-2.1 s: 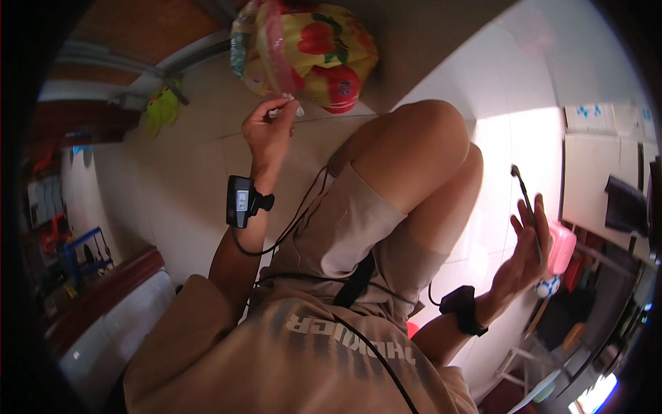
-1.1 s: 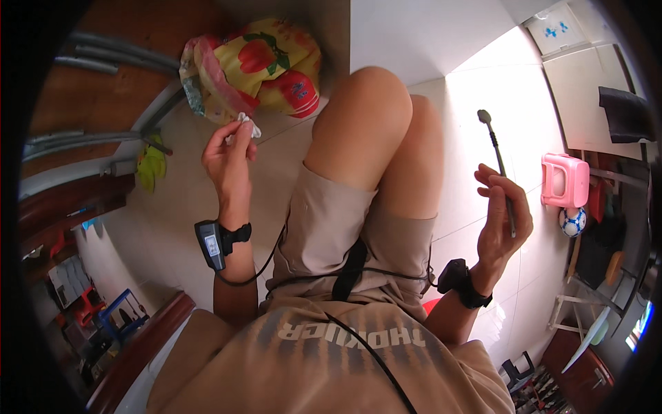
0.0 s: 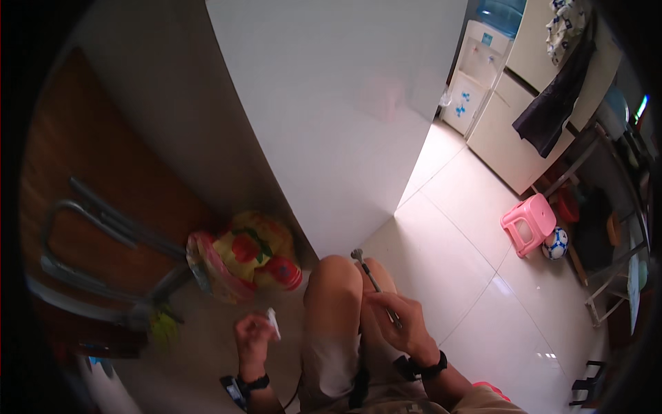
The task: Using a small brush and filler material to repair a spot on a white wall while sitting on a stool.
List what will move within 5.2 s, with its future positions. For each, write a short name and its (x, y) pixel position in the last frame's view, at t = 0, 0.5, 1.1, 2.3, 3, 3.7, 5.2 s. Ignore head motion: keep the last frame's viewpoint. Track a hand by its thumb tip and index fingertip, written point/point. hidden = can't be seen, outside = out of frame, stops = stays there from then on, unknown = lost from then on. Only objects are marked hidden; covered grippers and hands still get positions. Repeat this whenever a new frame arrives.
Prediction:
small long-handled metal brush tool: (376, 289) (385, 276) (380, 284) (331, 234) (337, 223) (349, 214) (401, 293)
small crumpled white wad: (273, 323) hidden hidden hidden (338, 345) (328, 312) (289, 262)
left hand: (266, 327)/(265, 327) outside outside outside (340, 354)/(335, 351) (340, 319)/(337, 313) (296, 259)/(292, 258)
right hand: (379, 308)/(371, 298) (382, 296)/(376, 281) (376, 306)/(371, 292) (349, 267)/(333, 245) (373, 240)/(343, 232) (380, 233)/(351, 222) (416, 313)/(398, 303)

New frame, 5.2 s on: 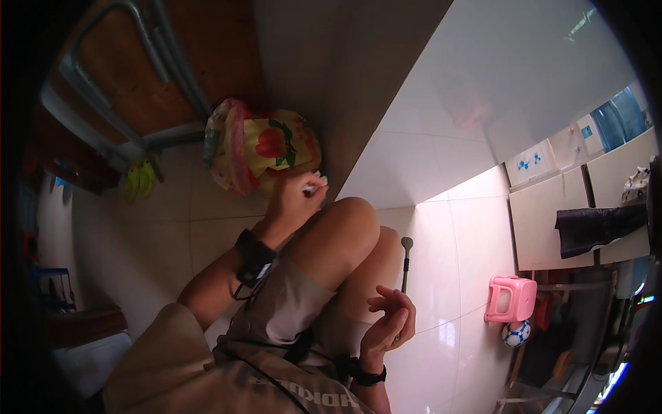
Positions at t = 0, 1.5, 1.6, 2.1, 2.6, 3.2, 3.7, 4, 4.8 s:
small long-handled metal brush tool: (404, 283) (422, 320) (425, 325) (496, 301) (452, 188) (452, 178) (498, 173) (492, 175) (488, 166)
small crumpled white wad: (317, 184) hidden hidden hidden (415, 205) (412, 186) (409, 169) (431, 151) (421, 155)
left hand: (325, 186)/(323, 182) (389, 311)/(396, 318) (392, 307)/(395, 318) (451, 254)/(448, 263) (418, 196)/(418, 205) (404, 199)/(407, 208) (407, 166)/(412, 169) (428, 147)/(435, 150) (420, 150)/(422, 154)
right hand: (407, 310)/(394, 290) (387, 326)/(397, 331) (395, 333)/(403, 336) (473, 329)/(479, 305) (445, 226)/(460, 190) (443, 208)/(464, 184) (477, 190)/(494, 177) (476, 190)/(487, 180) (472, 181)/(488, 169)

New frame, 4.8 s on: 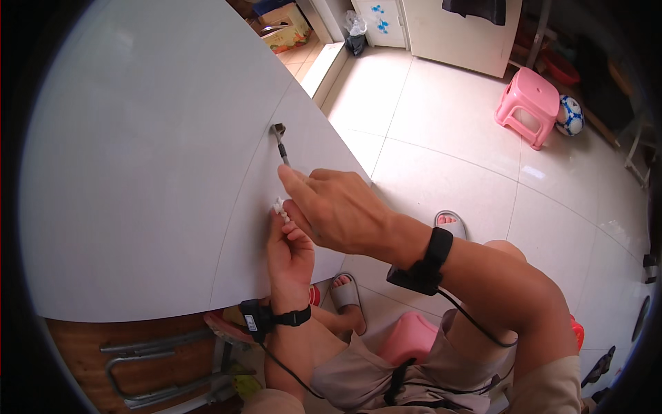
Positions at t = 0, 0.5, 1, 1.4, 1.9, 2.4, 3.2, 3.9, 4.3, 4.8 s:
small long-handled metal brush tool: (287, 162) (318, 150) (282, 223) (293, 203) (272, 259) (265, 290) (305, 199) (320, 214) (323, 213) (316, 173)
small crumpled white wad: (280, 209) (290, 212) (287, 209) (274, 215) (341, 221) (377, 232) (309, 213) (260, 227) (260, 236) (273, 217)
left hand: (273, 211)/(281, 205) (280, 214)/(286, 209) (279, 210)/(290, 206) (268, 215)/(278, 208) (340, 224)/(349, 222) (372, 231)/(383, 239) (300, 212)/(306, 207) (256, 235)/(259, 227) (259, 243)/(260, 233) (266, 220)/(271, 213)
right hand: (298, 195)/(291, 163) (312, 193)/(311, 179) (311, 253)/(314, 243) (308, 242)/(318, 231) (306, 292)/(312, 277) (287, 318)/(298, 304) (305, 208)/(319, 209) (318, 222)/(328, 216) (323, 221)/(340, 219) (310, 176)/(322, 178)

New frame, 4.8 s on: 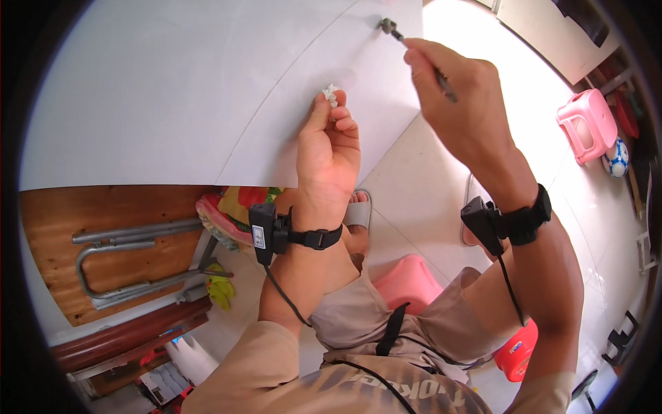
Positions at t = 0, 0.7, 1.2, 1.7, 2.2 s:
small long-handled metal brush tool: (419, 58) (423, 64) (379, 118) (366, 103) (369, 87)
small crumpled white wad: (331, 95) (341, 87) (333, 86) (324, 85) (315, 84)
left hand: (322, 96)/(330, 91) (329, 87)/(338, 84) (361, 106)/(363, 100) unknown
right hand: (413, 57)/(421, 68) (410, 58)/(416, 65) (365, 122)/(379, 123) (368, 132)/(383, 128) (376, 113)/(387, 113)

